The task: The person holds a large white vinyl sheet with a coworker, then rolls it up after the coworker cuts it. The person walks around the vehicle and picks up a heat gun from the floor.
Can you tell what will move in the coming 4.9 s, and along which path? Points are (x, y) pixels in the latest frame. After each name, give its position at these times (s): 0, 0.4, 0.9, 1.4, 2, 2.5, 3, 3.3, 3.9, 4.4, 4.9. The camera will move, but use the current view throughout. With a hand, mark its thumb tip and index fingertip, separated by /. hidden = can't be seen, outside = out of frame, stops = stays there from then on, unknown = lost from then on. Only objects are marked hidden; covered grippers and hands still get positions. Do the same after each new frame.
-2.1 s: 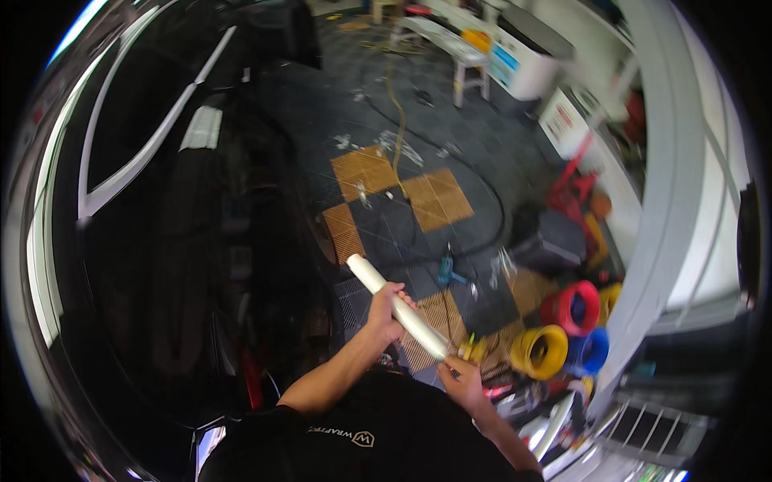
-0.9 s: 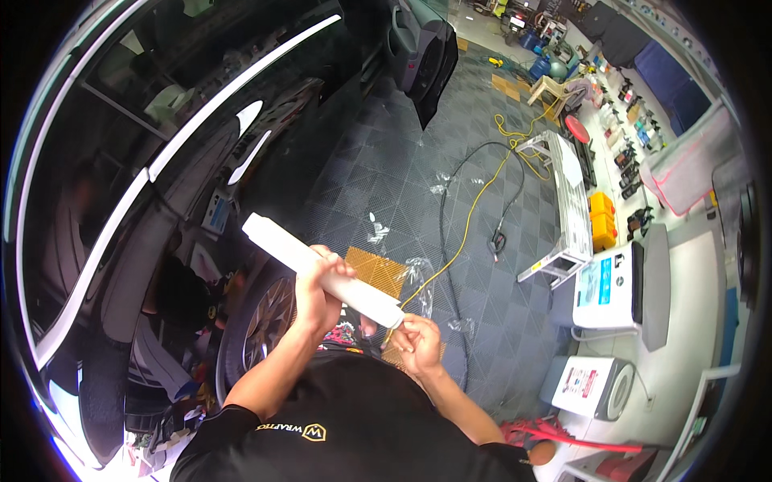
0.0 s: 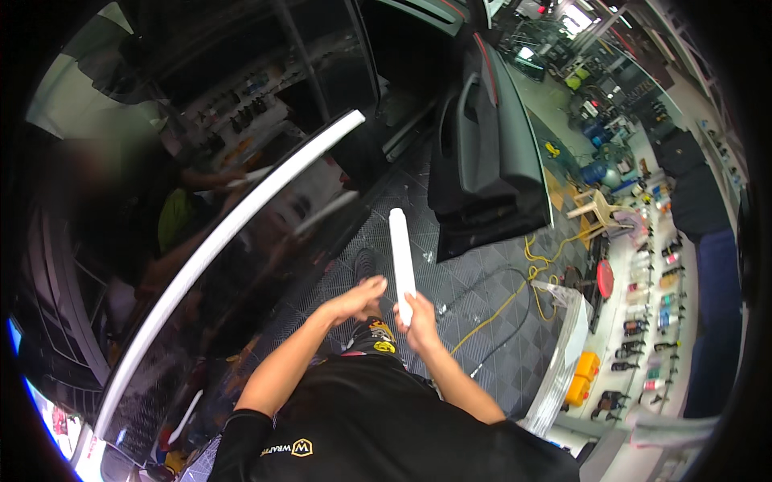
white vinyl roll: (402, 265) (439, 143) (447, 155) hidden hidden hidden hidden hidden hidden hidden hidden
left hand: (384, 285)/(387, 288) (349, 324)/(346, 328) (352, 347)/(350, 347) (356, 363)/(346, 362) (365, 441)/(363, 437) outside outside outside outside outside outside
right hand: (408, 291)/(402, 294) (434, 153)/(429, 157) (452, 160)/(447, 163) (356, 264)/(358, 265) (295, 353)/(293, 348) (233, 453)/(236, 449) (208, 470)/(211, 469) outside outside outside outside

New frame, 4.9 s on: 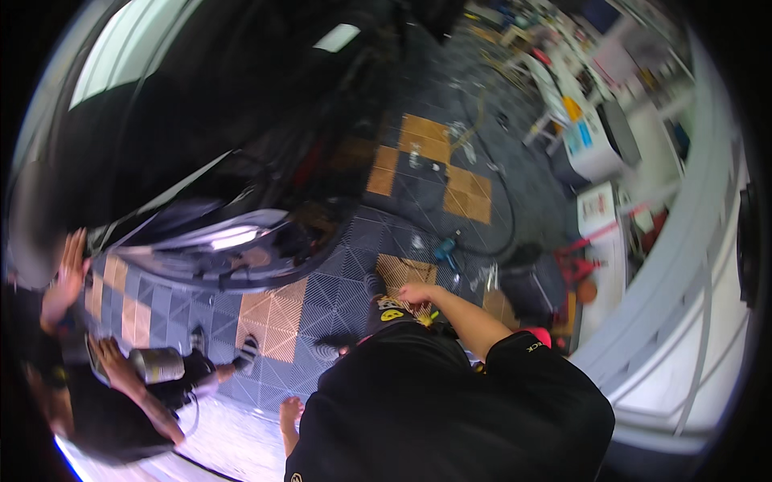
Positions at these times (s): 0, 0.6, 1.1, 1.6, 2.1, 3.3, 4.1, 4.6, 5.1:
left hand: (295, 396)/(299, 396) (298, 335)/(297, 338) (367, 255)/(369, 254) (437, 185)/(436, 194) (515, 264)/(510, 268) (351, 315)/(349, 316) (264, 413)/(266, 410) (240, 416)/(243, 414) (280, 337)/(283, 335)
right hand: (402, 300)/(405, 304) (463, 311)/(461, 316) (488, 247)/(484, 252) (478, 150)/(479, 157) (424, 116)/(424, 119) (320, 292)/(310, 303) (105, 239)/(91, 233) (117, 231)/(84, 208) (366, 277)/(353, 264)

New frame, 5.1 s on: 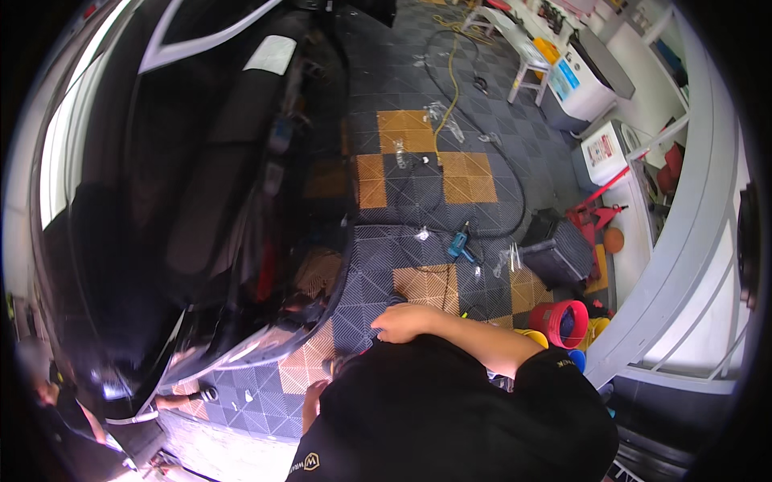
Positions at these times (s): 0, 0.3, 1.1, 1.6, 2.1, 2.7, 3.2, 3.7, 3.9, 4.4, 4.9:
black spray gun with hose: (480, 84) (480, 84) (480, 84) (480, 84) (480, 84) (478, 86) (477, 85) (473, 43) (477, 39) (463, 52) (465, 50)
yellow extension cord: (455, 84) (455, 84) (455, 84) (455, 84) (455, 84) (455, 84) (452, 91) (452, 77) (452, 82) (460, 93) (464, 69)
left hand: (325, 382)/(328, 378) (348, 303)/(351, 302) (439, 71)/(441, 75) outside (519, 11)/(523, 10) (461, 103)/(453, 102) (460, 102)/(456, 103) (467, 97)/(462, 99) (466, 100)/(460, 102) (465, 98)/(463, 100) (475, 47)/(472, 47)
right hand: (378, 336)/(364, 323) (420, 243)/(407, 229) (527, 217)/(525, 224) (545, 72)/(542, 75) (523, 74)/(523, 77) (472, 92)/(476, 92) (473, 92)/(474, 90) (473, 47)/(472, 47) (482, 45)/(477, 43) (464, 50)/(460, 54) (464, 52)/(465, 55)

